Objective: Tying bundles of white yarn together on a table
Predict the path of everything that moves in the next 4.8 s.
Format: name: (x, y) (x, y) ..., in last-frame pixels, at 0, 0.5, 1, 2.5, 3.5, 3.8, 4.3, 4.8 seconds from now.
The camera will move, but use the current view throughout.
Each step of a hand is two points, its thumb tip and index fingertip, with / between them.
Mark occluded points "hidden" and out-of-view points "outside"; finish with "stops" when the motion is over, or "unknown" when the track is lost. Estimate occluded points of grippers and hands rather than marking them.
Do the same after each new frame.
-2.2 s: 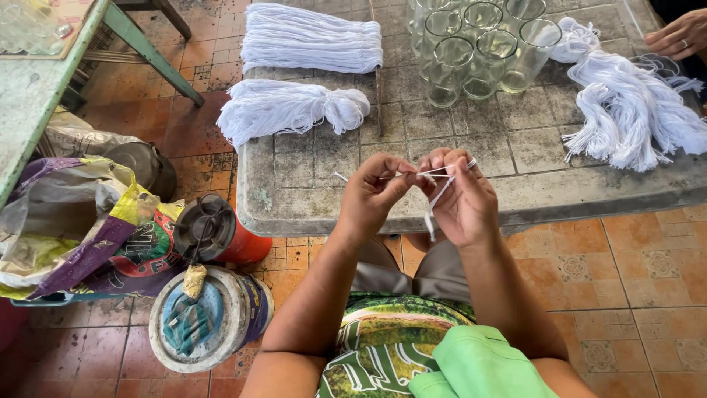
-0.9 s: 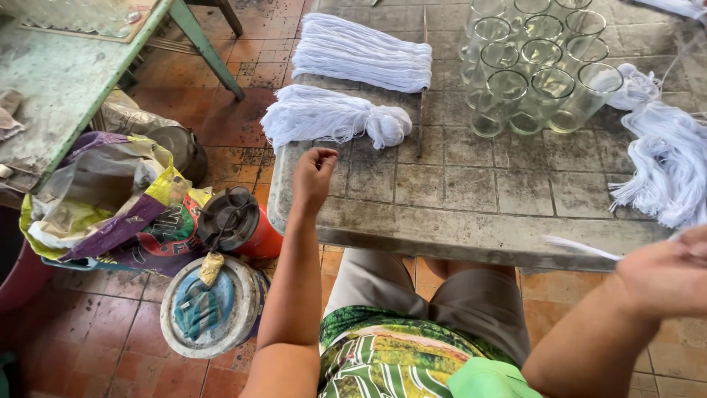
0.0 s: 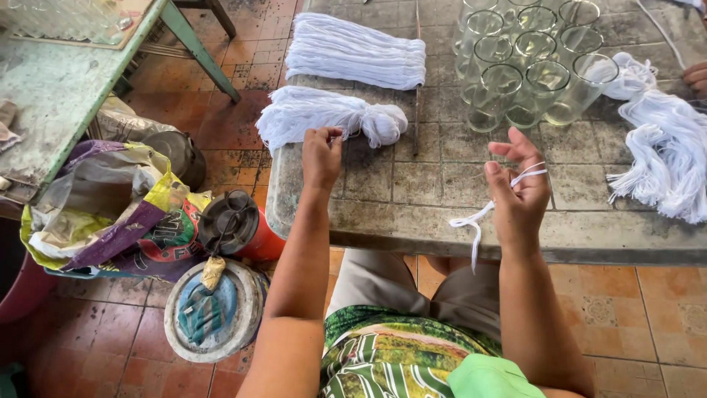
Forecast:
bunch of knotted white yarn strands: (486, 210) (472, 208) (463, 202) (431, 169) (435, 173) (389, 170) (449, 234) (524, 227)
single white yarn strand: hidden hidden hidden hidden hidden (246, 217) (396, 239) (456, 195)
left hand: (339, 139)/(340, 136) (358, 133)/(346, 132) (363, 104)/(362, 100) (348, 105)/(346, 106) (94, 205)/(90, 214) (321, 190)/(324, 182) (444, 178)/(456, 160) (338, 165)/(334, 168)
right hand: (488, 166)/(509, 136) (455, 181)/(468, 158) (445, 175)/(445, 164) (366, 144)/(365, 120) (381, 131)/(380, 114) (362, 181)/(369, 149) (440, 178)/(440, 183) (534, 163)/(533, 169)

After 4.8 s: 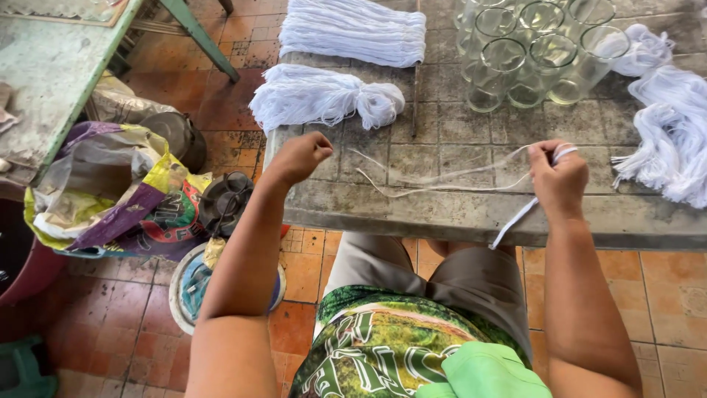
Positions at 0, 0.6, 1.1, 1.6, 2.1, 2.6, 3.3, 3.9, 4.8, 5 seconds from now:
bunch of knotted white yarn strands: (521, 212) (518, 216) (516, 219) (569, 216) (539, 164) (473, 224) (446, 224) (474, 217) (561, 202) (618, 211)
single white yarn strand: (453, 179) (447, 190) (450, 191) (480, 162) (452, 172) (433, 192) (428, 171) (445, 180) hidden hidden
left hand: (331, 148)/(328, 151) (354, 194)/(356, 188) (361, 161)/(356, 164) (363, 167)/(359, 152) (432, 141)/(437, 130) (446, 173)/(447, 171) (442, 171)/(440, 162) (446, 182)/(445, 177) (429, 196)/(439, 188) (375, 151)/(378, 150)
right hand: (534, 146)/(533, 152) (534, 145)/(534, 151) (531, 147)/(533, 153) (615, 157)/(604, 159) (504, 156)/(504, 158) (455, 170)/(456, 170) (451, 179)/(452, 178) (456, 181)/(460, 181) (658, 167)/(652, 140) outside/(693, 217)

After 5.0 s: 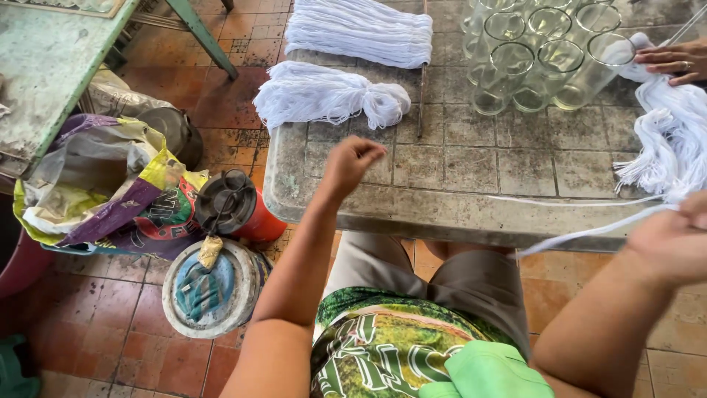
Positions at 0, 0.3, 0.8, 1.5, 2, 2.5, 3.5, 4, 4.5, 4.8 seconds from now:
bunch of knotted white yarn strands: (624, 219) (532, 211) (471, 194) (537, 220) (534, 223) (529, 221) (574, 209) (511, 194) (487, 205) (464, 213)
single white yarn strand: hidden hidden (377, 132) (449, 163) (457, 167) (437, 167) (462, 162) (402, 173) (404, 176) (395, 173)
left hand: (384, 153)/(387, 152) (389, 120)/(377, 124) (389, 151)/(387, 147) (359, 150)/(355, 164) (369, 156)/(367, 157) (346, 155)/(341, 161) (347, 163)/(338, 154) (464, 181)/(471, 166) (468, 194)/(467, 192) (462, 188)/(462, 191)
right hand: outside/(698, 226) (465, 173)/(466, 163) (388, 169)/(382, 133) (544, 161)/(543, 166) (545, 159)/(544, 166) (527, 167)/(531, 171) (592, 161)/(595, 161) (473, 175)/(472, 177) (469, 189)/(463, 189) (464, 192)/(456, 188)

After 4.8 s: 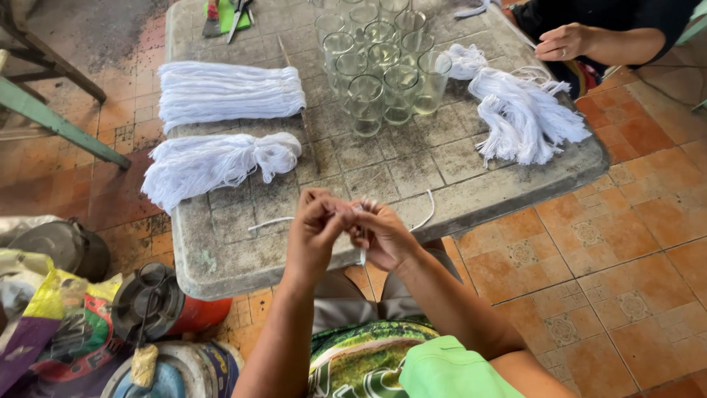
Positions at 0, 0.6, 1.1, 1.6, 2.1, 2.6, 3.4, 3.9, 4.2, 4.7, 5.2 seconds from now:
bunch of knotted white yarn strands: (365, 232) (385, 214) (371, 221) (355, 233) (502, 172) (408, 213) (401, 229) (429, 221) (431, 218) (432, 221) (431, 224)
single white yarn strand: (287, 220) (346, 216) (347, 211) hidden hidden hidden hidden hidden hidden hidden hidden
single white yarn strand: hidden hidden hidden hidden hidden (264, 175) (297, 199) (337, 194) (345, 193) (350, 197) (355, 205)
left hand: (348, 213)/(349, 216) (344, 217)/(342, 216) (348, 213)/(343, 208) (348, 211)/(345, 207) (252, 183)/(253, 180) (273, 189)/(271, 190) (341, 226)/(342, 207) (250, 208)/(243, 220) (229, 218)/(228, 218) (253, 220)/(249, 224) (286, 234)/(282, 233)
right hand: (356, 215)/(350, 213) (351, 211)/(353, 210) (367, 201)/(363, 207) (330, 262)/(329, 259) (475, 158)/(503, 139) (341, 197)/(342, 183) (344, 239)/(344, 235) (412, 160)/(416, 165) stops

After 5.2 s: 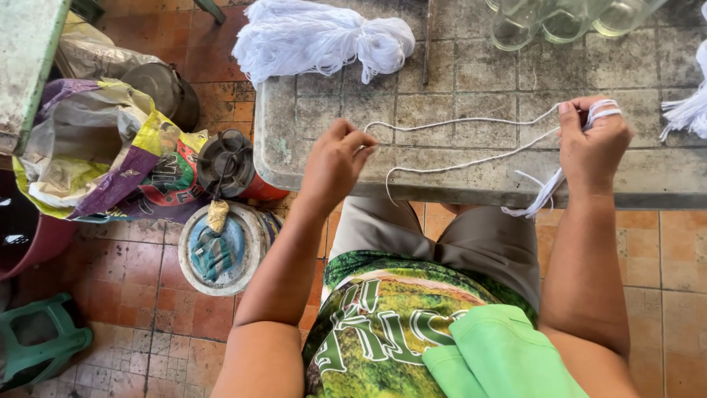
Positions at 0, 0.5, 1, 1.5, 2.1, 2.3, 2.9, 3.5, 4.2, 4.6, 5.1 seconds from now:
bunch of knotted white yarn strands: (547, 190) (549, 189) (551, 173) (564, 173) (564, 171) (564, 173) (590, 184) (514, 143) (458, 197) (477, 192) (487, 196)
single white yarn strand: (464, 138) (471, 140) (523, 102) (485, 106) (476, 105) (477, 105) (488, 109) (434, 125) (389, 130) (441, 150) (468, 161)
left hand: (375, 150)/(371, 147) (393, 174)/(388, 169) (489, 110)/(495, 120) (343, 86)/(343, 85) (361, 103)/(361, 98) (363, 104)/(363, 99) (350, 104)/(345, 100) (399, 111)/(414, 100) (470, 178)/(470, 170) (457, 150)/(455, 141) (466, 167)/(464, 160)
right hand: (567, 101)/(568, 109) (570, 98)/(572, 104) (580, 86)/(580, 92) (616, 90)/(615, 101) (616, 92)/(614, 102) (616, 91)/(614, 102) (661, 115)/(650, 126) (474, 142)/(480, 141) (465, 163)/(455, 171) (472, 159)/(471, 158) (478, 158)/(485, 157)

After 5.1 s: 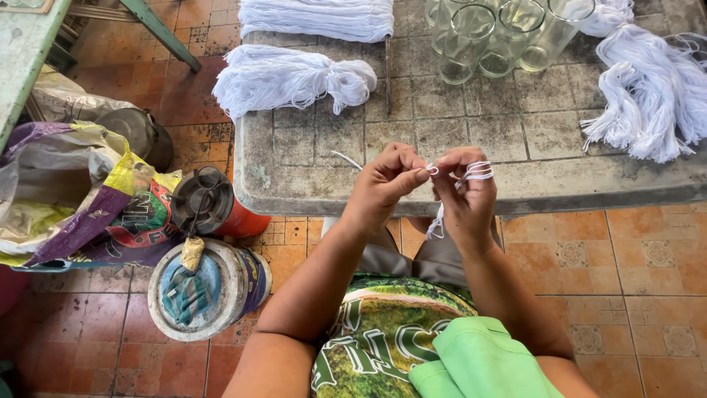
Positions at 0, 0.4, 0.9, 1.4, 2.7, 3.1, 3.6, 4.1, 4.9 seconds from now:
bunch of knotted white yarn strands: (447, 199) (453, 192) (425, 204) (479, 179) (459, 148) (453, 145) (450, 143) (494, 163) (516, 165)
single white yarn strand: hidden hidden hidden hidden (327, 99) (328, 101) (326, 91) (382, 112) (436, 136)
left hand: (427, 175)/(425, 170) (429, 170)/(426, 164) (431, 177)/(433, 169) (418, 198)/(417, 197) (329, 121)/(331, 120) (326, 117)/(327, 116) (287, 109)/(294, 109) (307, 121)/(314, 124) (333, 125)/(337, 128)
right hand: (436, 167)/(442, 166) (461, 161)/(451, 168) (401, 228)/(402, 221) (631, 122)/(576, 93) (336, 115)/(335, 114) (336, 111)/(337, 112) (351, 105)/(349, 105) (430, 138)/(433, 137) (545, 135)/(547, 137)

